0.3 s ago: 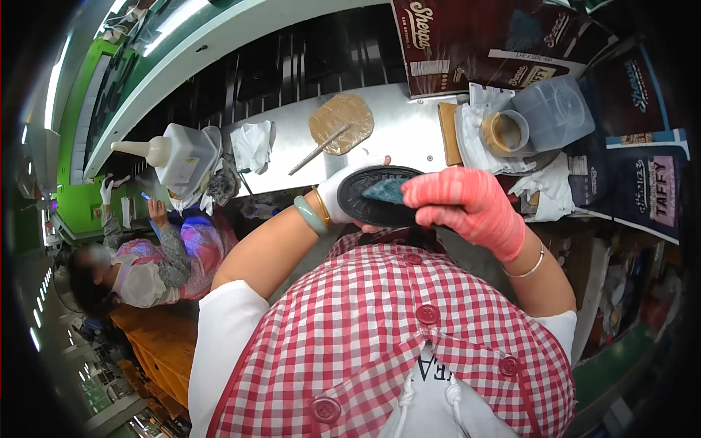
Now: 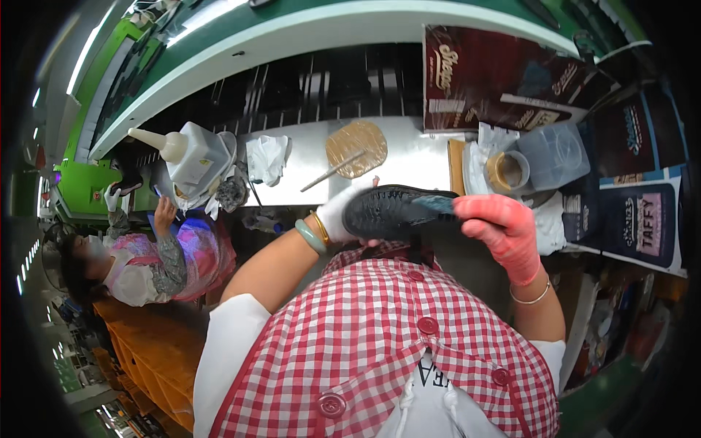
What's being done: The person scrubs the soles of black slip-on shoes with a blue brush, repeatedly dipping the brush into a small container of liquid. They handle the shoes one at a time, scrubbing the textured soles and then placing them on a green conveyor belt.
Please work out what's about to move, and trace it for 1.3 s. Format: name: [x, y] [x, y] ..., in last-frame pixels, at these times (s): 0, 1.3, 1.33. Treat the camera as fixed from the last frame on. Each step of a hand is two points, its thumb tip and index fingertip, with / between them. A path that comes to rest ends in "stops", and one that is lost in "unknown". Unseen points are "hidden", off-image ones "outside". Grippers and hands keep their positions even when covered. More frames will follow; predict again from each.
black shoe sole: [396, 212] outside outside
blue brush: [437, 205] [519, 192] [519, 193]
left hand: [372, 180]/[400, 202] [351, 174]/[369, 183] [352, 174]/[369, 184]
right hand: [467, 228]/[467, 210] [535, 200]/[533, 199] [534, 198]/[532, 198]

